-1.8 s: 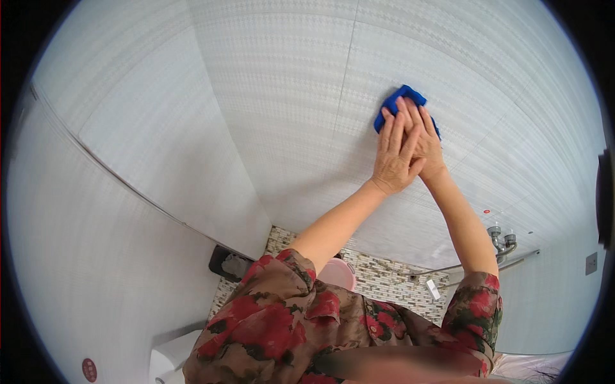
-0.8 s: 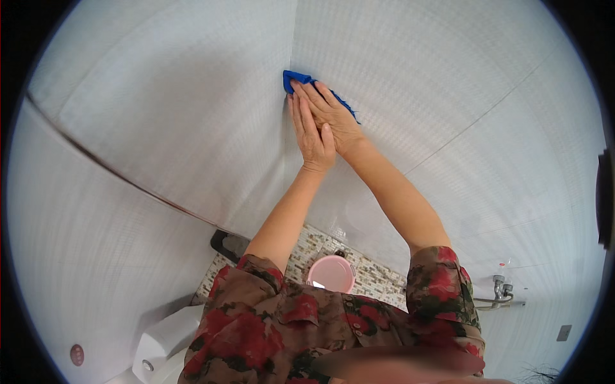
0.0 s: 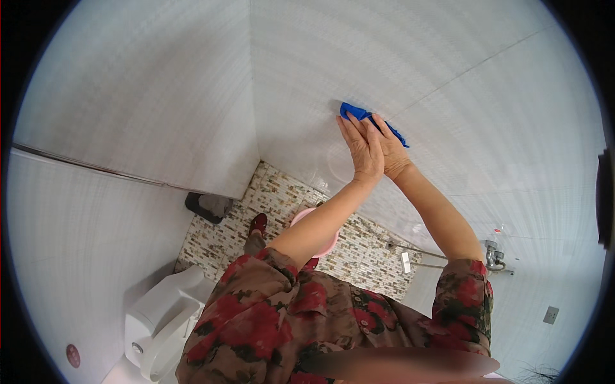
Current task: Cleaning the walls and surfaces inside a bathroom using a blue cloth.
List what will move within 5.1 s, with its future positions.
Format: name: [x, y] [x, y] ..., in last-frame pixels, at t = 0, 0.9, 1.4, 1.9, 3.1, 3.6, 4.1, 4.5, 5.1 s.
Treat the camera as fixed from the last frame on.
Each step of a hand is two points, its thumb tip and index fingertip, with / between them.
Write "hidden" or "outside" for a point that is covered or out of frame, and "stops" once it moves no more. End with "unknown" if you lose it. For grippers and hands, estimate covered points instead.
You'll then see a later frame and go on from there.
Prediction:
blue cloth: [365, 116] [290, 145] [319, 143] [492, 95] [572, 198] [457, 121] [431, 187] [336, 154] [477, 199]
left hand: [370, 124]/[339, 116] [259, 163]/[253, 164] [315, 163]/[300, 143] [458, 126]/[485, 100] [516, 96]/[546, 76] [517, 91]/[547, 72] [522, 95]/[555, 77] [530, 101]/[561, 78] [529, 179]/[560, 184]
right hand: [361, 147]/[346, 127] [285, 160]/[281, 149] [325, 160]/[319, 149] [476, 117]/[486, 98] [564, 181]/[582, 208] [436, 128]/[469, 121] [420, 177]/[443, 195] [351, 156]/[347, 154] [470, 191]/[481, 206]

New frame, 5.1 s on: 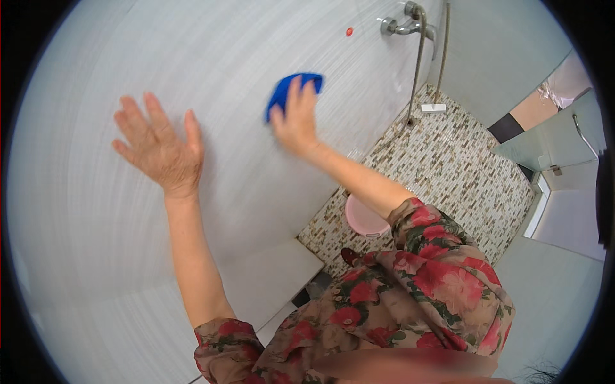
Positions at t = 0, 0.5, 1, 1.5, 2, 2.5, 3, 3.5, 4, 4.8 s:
blue cloth: [288, 92] [247, 95] [190, 31] outside outside [109, 86] outside [291, 134] [337, 130] [389, 109]
left hand: [182, 113]/[138, 96] [166, 120]/[123, 111] [177, 94]/[134, 79] [200, 70]/[171, 52] [205, 78]/[166, 65] [173, 163]/[130, 173] [178, 139]/[135, 147] [191, 91]/[144, 89] [181, 92]/[134, 92] [215, 80]/[159, 76]
right hand: [276, 109]/[300, 81] [249, 123]/[247, 83] [196, 61]/[188, 10] outside outside [133, 95]/[106, 90] [302, 8]/outside [281, 159]/[287, 124] [338, 119]/[341, 116] [390, 103]/[384, 102]

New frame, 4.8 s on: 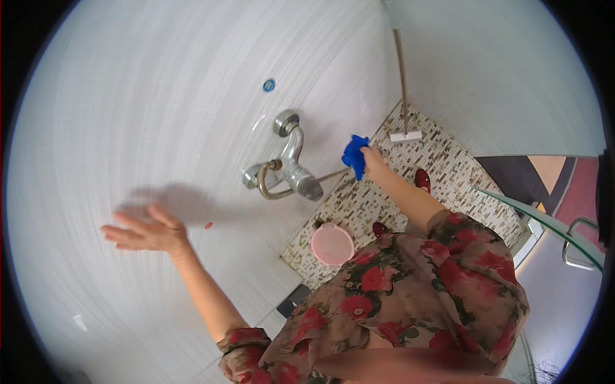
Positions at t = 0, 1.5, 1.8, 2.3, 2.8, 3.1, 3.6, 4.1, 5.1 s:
blue cloth: [355, 156] outside [374, 43] [339, 139] [335, 128] [370, 40] [577, 88] [469, 3] outside
left hand: [151, 201]/[112, 211] [196, 79]/[153, 64] [193, 81]/[147, 69] [191, 85]/[135, 80] [191, 92]/[140, 85] [198, 90]/[160, 80] [243, 87]/[213, 71] [388, 93]/[388, 57] outside
right hand: [357, 150]/[350, 148] outside [358, 46]/[376, 43] [351, 116]/[345, 123] [338, 117]/[333, 116] [379, 42]/[370, 36] unknown

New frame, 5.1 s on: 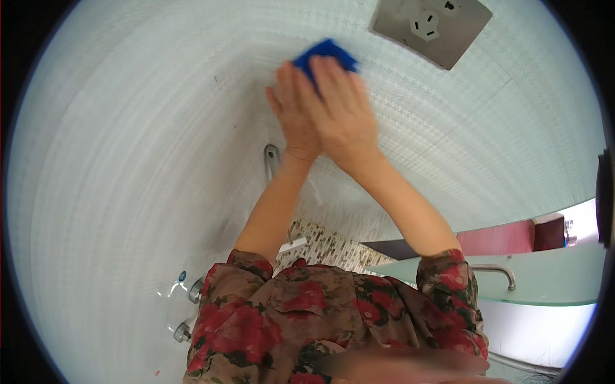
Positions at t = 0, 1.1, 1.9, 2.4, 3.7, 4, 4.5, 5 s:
blue cloth: [325, 60] [525, 206] [389, 175] [302, 155] [346, 225] [360, 220] [368, 214] [381, 238]
long-handled floor brush: [272, 171] [272, 171] [272, 171] [282, 178] [278, 236] [286, 229] [336, 230] [354, 239]
left hand: [331, 96]/[310, 70] [491, 206]/[509, 192] [325, 197]/[312, 177] [289, 173]/[279, 169] [286, 222]/[281, 216] [290, 223]/[286, 219] [346, 226]/[348, 217] [356, 241]/[360, 230]
right hand: [314, 104]/[307, 75] [498, 209]/[516, 201] [385, 193]/[383, 178] [306, 179]/[295, 166] [351, 235]/[347, 229] [360, 234]/[358, 228] [368, 224]/[366, 216] [392, 234]/[391, 234]

